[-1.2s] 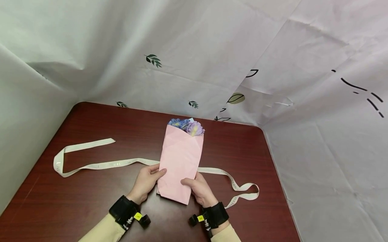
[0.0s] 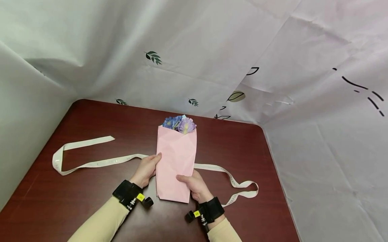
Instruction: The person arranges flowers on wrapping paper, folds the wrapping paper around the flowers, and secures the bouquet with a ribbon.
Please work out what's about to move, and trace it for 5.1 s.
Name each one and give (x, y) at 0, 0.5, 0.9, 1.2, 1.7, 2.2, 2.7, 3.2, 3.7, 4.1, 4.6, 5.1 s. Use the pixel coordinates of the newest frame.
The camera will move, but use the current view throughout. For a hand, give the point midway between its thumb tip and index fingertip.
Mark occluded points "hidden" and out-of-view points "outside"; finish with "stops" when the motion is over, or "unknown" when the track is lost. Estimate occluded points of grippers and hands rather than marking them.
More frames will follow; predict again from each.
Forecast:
flower bouquet in pink wrapping paper: (176, 159) (175, 158) (174, 157) (174, 156) (176, 154) (175, 154) (179, 152) stops
long cream ribbon: (141, 156) (141, 156) (141, 156) (141, 156) (141, 156) (141, 156) (141, 156) (149, 154) (149, 154) (160, 146) (164, 160) (191, 164)
left hand: (162, 157) (157, 152) (151, 157) (150, 157) (159, 160) (156, 160) (158, 156) (117, 154) (117, 159) (163, 161) (194, 162) (193, 155)
right hand: (177, 175) (177, 173) (179, 172) (180, 170) (180, 168) (188, 167) (194, 165) (218, 173) (223, 184) (210, 173) (195, 169) (193, 156)

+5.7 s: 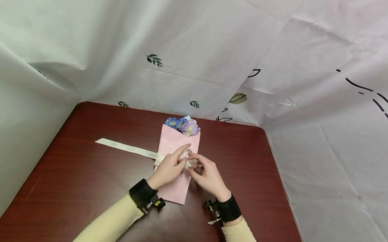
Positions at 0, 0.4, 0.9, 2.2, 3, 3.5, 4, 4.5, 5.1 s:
left hand: (190, 152) (188, 152) (184, 150) (179, 177) (184, 166) (181, 170) (182, 172) (182, 173) (181, 168)

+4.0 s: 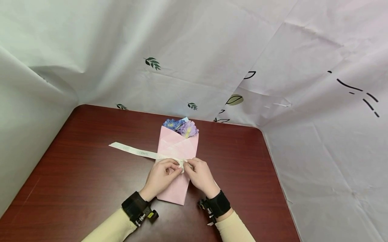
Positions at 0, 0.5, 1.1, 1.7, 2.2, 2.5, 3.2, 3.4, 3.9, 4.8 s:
long cream ribbon: (179, 162) (179, 163) (179, 165) (179, 164) (175, 164) (174, 163) (174, 165) stops
left hand: (181, 172) (181, 173) (180, 168) (176, 166) (169, 168) (162, 167) (157, 168) (155, 168) (153, 167) (142, 167)
right hand: (185, 167) (183, 165) (184, 165) (183, 164) (183, 163) (184, 163) (192, 161) (198, 162) (219, 156) (226, 165)

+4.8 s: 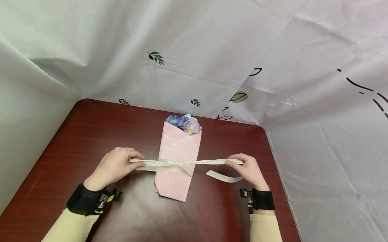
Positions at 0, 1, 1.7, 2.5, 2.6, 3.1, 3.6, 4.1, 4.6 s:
left hand: (144, 164) (128, 167) (119, 165) (110, 166) (109, 166) (104, 165) (110, 160) (162, 164) (141, 172)
right hand: (229, 163) (231, 172) (236, 177) (247, 178) (248, 179) (250, 179) (248, 174) (195, 173) (207, 176)

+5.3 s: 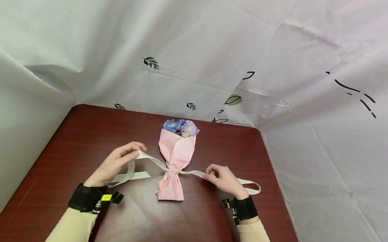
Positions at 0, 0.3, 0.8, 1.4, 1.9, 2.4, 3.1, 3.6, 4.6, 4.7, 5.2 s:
left hand: (140, 156) (157, 155) (165, 152) (166, 156) (167, 162) (165, 161) (167, 162) (159, 154) (168, 157) (166, 154) (134, 149)
right hand: (206, 178) (204, 178) (207, 183) (203, 158) (162, 144) (163, 150) (171, 160) (172, 162) (177, 158) (178, 158) (181, 156)

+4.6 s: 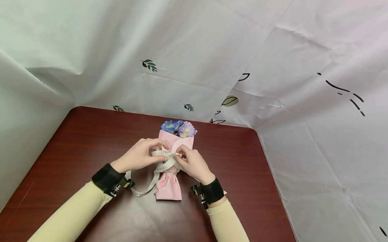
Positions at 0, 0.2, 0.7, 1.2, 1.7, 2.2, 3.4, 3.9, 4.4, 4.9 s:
long cream ribbon: (167, 165) (166, 166) (166, 166) (165, 166) (164, 167) (164, 168) (161, 169) (162, 168) (164, 171) (164, 173)
left hand: (167, 157) (165, 153) (133, 149) (103, 173) (150, 183) (170, 161) (168, 159) (169, 159) stops
right hand: (176, 158) (177, 158) (179, 156) (179, 154) (176, 153) (172, 154) (158, 208) (179, 208) (207, 175) (178, 183)

